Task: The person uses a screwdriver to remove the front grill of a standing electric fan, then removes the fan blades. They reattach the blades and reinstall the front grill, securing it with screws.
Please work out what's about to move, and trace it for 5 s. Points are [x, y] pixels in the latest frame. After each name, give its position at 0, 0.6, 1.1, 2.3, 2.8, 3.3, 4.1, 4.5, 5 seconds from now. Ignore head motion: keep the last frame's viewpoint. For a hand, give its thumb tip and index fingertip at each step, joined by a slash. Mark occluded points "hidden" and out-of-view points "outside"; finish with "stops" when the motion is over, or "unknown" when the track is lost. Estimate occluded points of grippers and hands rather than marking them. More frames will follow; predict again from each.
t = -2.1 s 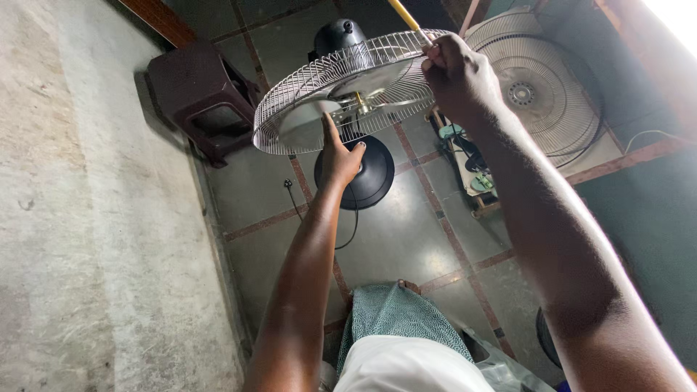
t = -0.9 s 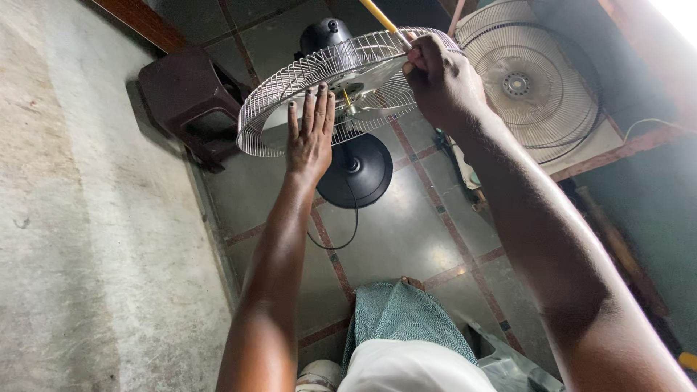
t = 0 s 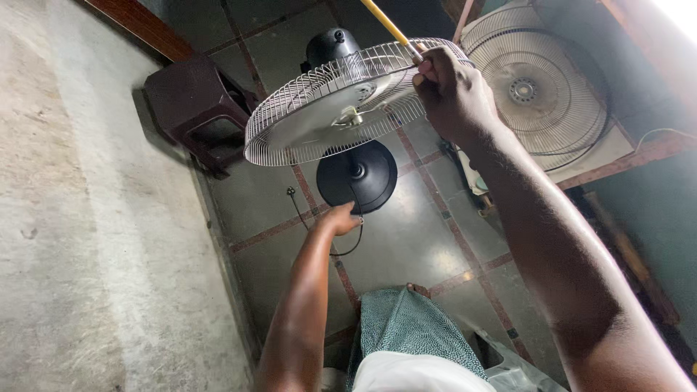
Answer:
standing electric fan: [348, 103] [349, 103] [350, 105] [363, 103] [333, 91] [337, 111] [347, 115] [306, 97] [336, 106]
long yellow-sleeved screwdriver: [392, 28] [388, 23] [392, 14] outside [318, 5] [269, 8] [270, 50] [270, 38] [267, 22]
left hand: [360, 221]/[350, 200] [344, 159]/[349, 150] [305, 134]/[278, 103] [336, 138]/[304, 116] [288, 107]/[293, 102] [315, 96]/[307, 104] [315, 99]/[324, 110] [301, 87]/[300, 87] [343, 47]/[340, 44]
right hand: [417, 79]/[424, 64] [418, 79]/[426, 60] [422, 72]/[428, 55] [403, 58]/[410, 46] [367, 49]/[379, 42] [322, 40]/[322, 41] [327, 56]/[328, 54] [328, 51]/[330, 48] [326, 47]/[327, 41]

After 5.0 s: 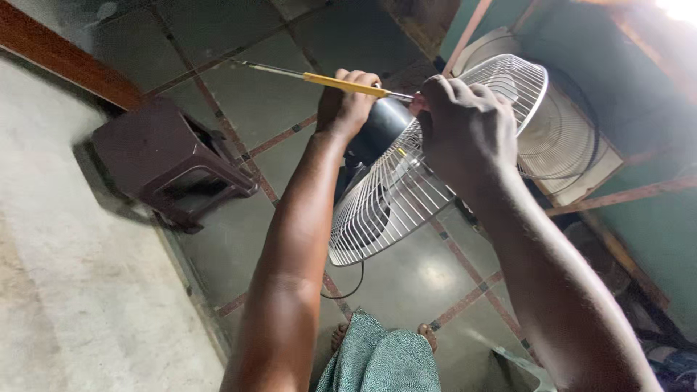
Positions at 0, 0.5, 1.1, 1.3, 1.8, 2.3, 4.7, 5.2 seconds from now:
standing electric fan: [397, 161] [403, 158] [398, 161] [399, 161] [395, 161] [396, 168] [448, 176] [447, 168]
long yellow-sleeved screwdriver: [341, 84] [342, 85] [334, 90] [336, 92] [332, 97] [351, 112] hidden hidden
left hand: [379, 89]/[375, 85] [380, 87]/[373, 76] [371, 83]/[373, 86] [355, 93]/[373, 77] [345, 173]/[334, 147] [350, 172]/[344, 145] [347, 160]/[348, 148] [344, 148]/[347, 161]

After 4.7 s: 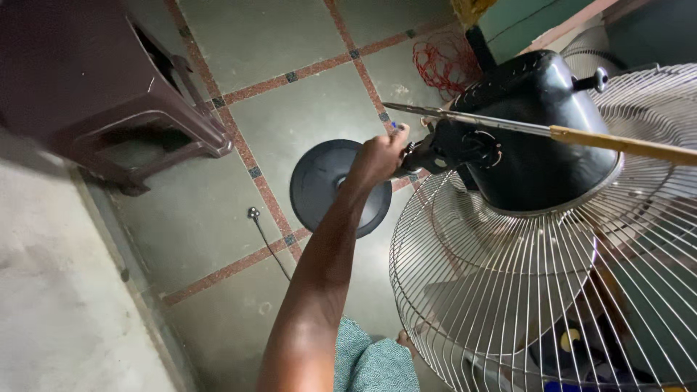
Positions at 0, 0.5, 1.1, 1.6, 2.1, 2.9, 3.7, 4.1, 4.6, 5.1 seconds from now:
standing electric fan: [544, 212] [556, 206] [536, 198] [514, 187] [522, 181] [525, 188] [502, 183] [507, 176] [512, 189] [516, 190]
long yellow-sleeved screwdriver: hidden hidden hidden hidden hidden hidden outside [648, 43] outside outside
left hand: [403, 147]/[406, 129] [410, 131]/[402, 148] [401, 138]/[401, 143] [391, 135]/[391, 136] [401, 141]/[402, 136] [384, 118]/[383, 133] [393, 147]/[402, 144] [413, 152]/[406, 127] [416, 161]/[406, 130] [428, 172]/[425, 131]

